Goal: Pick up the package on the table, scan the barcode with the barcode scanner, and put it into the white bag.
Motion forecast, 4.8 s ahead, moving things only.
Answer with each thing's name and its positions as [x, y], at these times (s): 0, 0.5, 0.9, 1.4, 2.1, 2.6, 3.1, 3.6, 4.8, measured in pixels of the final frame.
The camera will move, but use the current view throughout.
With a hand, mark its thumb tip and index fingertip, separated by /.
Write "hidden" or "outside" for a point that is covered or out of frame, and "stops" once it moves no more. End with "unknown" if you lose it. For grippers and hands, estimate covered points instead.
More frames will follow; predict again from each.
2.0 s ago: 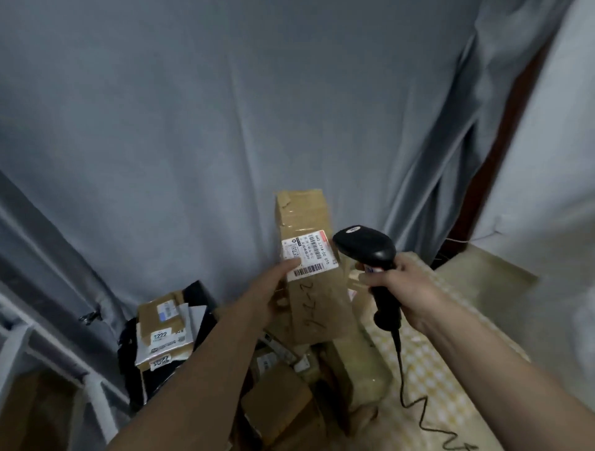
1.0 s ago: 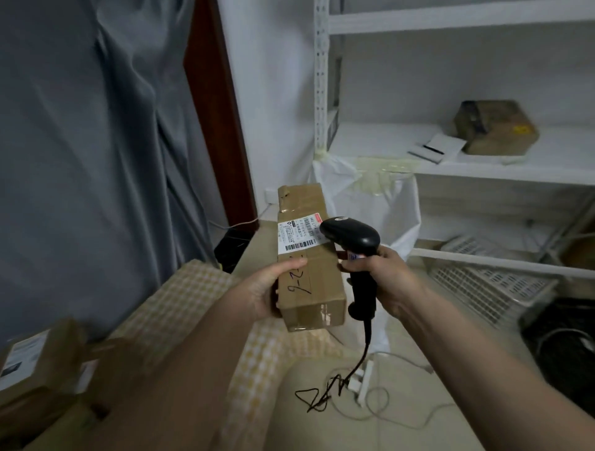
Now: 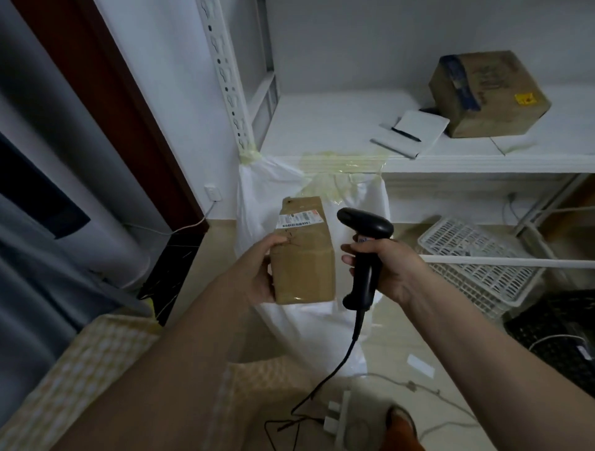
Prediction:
black barcode scanner: [366, 246] [355, 208] [346, 232] [339, 239] [287, 221] outside outside outside outside
long narrow cardboard box: [303, 249] [323, 204] [326, 260] [324, 273] [330, 261] hidden hidden hidden hidden
left hand: [293, 241]/[296, 252] [312, 209]/[318, 222] [328, 259]/[327, 268] [325, 277]/[308, 287] [283, 262]/[274, 263] outside unknown
right hand: [349, 251]/[350, 239] [345, 212]/[344, 209] [338, 231]/[336, 235] [331, 240]/[330, 242] [282, 235]/[279, 234] outside outside outside outside

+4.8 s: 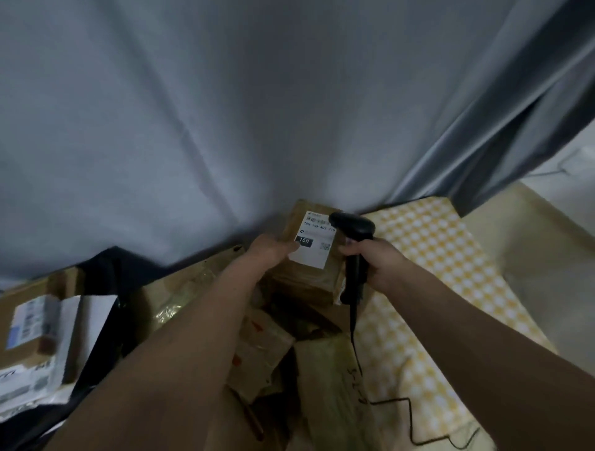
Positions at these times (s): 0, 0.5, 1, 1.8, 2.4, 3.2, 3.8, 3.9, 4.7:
black barcode scanner: [354, 246] [403, 229] [419, 246] [425, 278] outside hidden hidden hidden outside
taped cardboard box with 15H label: [311, 245] [337, 227] [306, 244] [274, 226] [431, 265] outside outside outside outside
left hand: [296, 240]/[283, 241] [328, 238]/[300, 222] [306, 316]/[258, 244] [284, 322]/[222, 242] [449, 260]/[414, 275] outside outside outside outside
right hand: [338, 254]/[342, 248] [385, 246]/[378, 228] [405, 279]/[391, 261] [386, 319]/[373, 294] [569, 334]/[590, 311] unknown

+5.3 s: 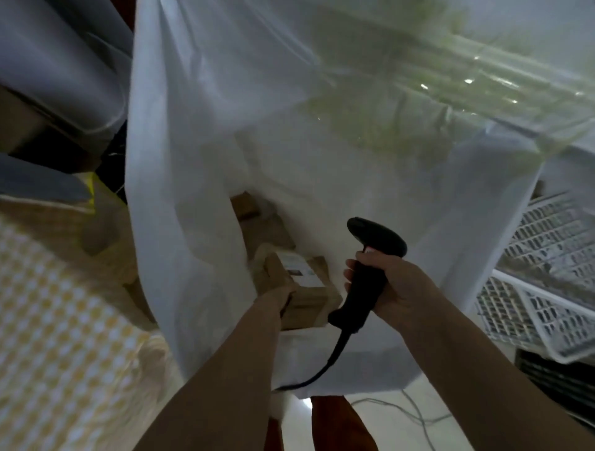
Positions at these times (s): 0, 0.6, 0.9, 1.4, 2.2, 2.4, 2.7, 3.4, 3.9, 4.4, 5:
black barcode scanner: [369, 266] [353, 261] [307, 274] outside hidden hidden hidden outside outside outside hidden
taped cardboard box with 15H label: [293, 285] [288, 272] [288, 272] hidden hidden hidden hidden hidden hidden hidden hidden
left hand: [306, 286]/[275, 291] [299, 326]/[291, 319] [255, 303]/[258, 283] outside unknown
right hand: [350, 259]/[348, 254] [330, 258]/[332, 254] [279, 282]/[287, 270] outside unknown

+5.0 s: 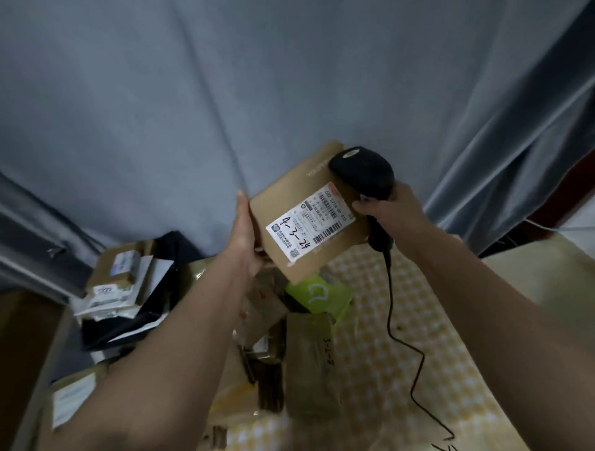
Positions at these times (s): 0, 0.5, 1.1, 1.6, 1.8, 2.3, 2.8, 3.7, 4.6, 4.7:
black barcode scanner: [368, 189] [258, 250] [155, 376] [168, 356] [179, 347] [194, 376] [169, 431] [201, 423] outside outside
flat cardboard box marked 4-3-24: [310, 214] [219, 294] [140, 441] [154, 431] [163, 423] [156, 408] [165, 399] [160, 397] [326, 396] [462, 450]
left hand: [249, 193]/[272, 220] [152, 307]/[162, 309] outside outside/[135, 450] outside outside/[158, 435] [168, 442]/[162, 435] [162, 440]/[135, 436] outside/[283, 408] outside/[390, 437]
right hand: [354, 206]/[354, 191] [255, 283]/[244, 256] [149, 409]/[149, 381] [158, 390]/[163, 357] [164, 380]/[172, 344] [176, 404]/[179, 374] [150, 433]/[155, 445] [173, 432]/[184, 424] outside outside

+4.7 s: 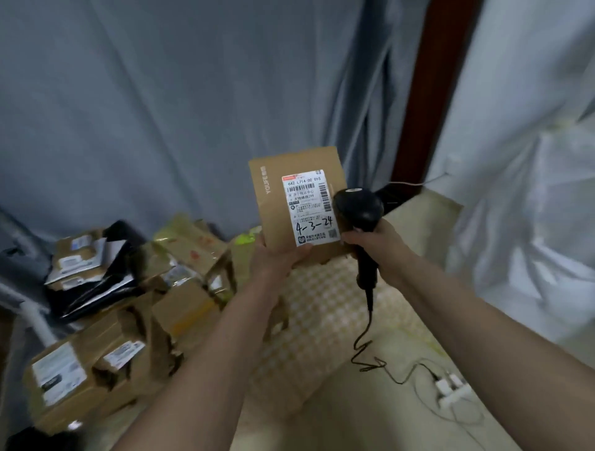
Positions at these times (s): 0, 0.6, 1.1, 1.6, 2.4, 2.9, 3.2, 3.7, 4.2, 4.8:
black barcode scanner: [362, 228] outside outside outside [580, 230] [573, 208] [569, 195] [498, 233] [402, 311] [314, 279]
flat cardboard box marked 4-3-24: [301, 204] [586, 217] outside outside [547, 216] [544, 207] hidden hidden hidden hidden
left hand: [317, 243]/[283, 232] [580, 255]/[523, 230] outside/[584, 178] outside/[579, 182] [542, 229]/[520, 230] [549, 225]/[539, 228] [549, 211]/[526, 209] [452, 278]/[422, 265] [363, 391]/[320, 375] [276, 350]/[246, 345]
right hand: [342, 240]/[343, 229] outside outside outside [568, 228]/[567, 231] [561, 211]/[563, 210] [557, 200]/[554, 199] [492, 248]/[487, 245] [394, 332]/[388, 325] [304, 298]/[301, 293]

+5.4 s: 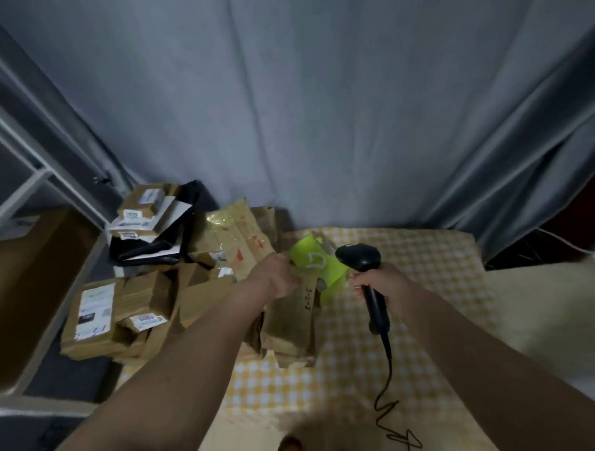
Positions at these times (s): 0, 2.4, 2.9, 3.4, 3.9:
black barcode scanner: [366, 277] [381, 268] [404, 245] [376, 194] [272, 234]
lime green package: [318, 264] [347, 282] [363, 241] [325, 194] [207, 185]
left hand: [299, 277]/[293, 263] [358, 246]/[324, 272] [368, 213]/[350, 220] [330, 205]/[322, 198] [200, 214]/[196, 190]
right hand: [346, 283]/[349, 280] [369, 263]/[372, 267] [388, 237]/[392, 242] [352, 196]/[354, 190] [254, 247]/[259, 243]

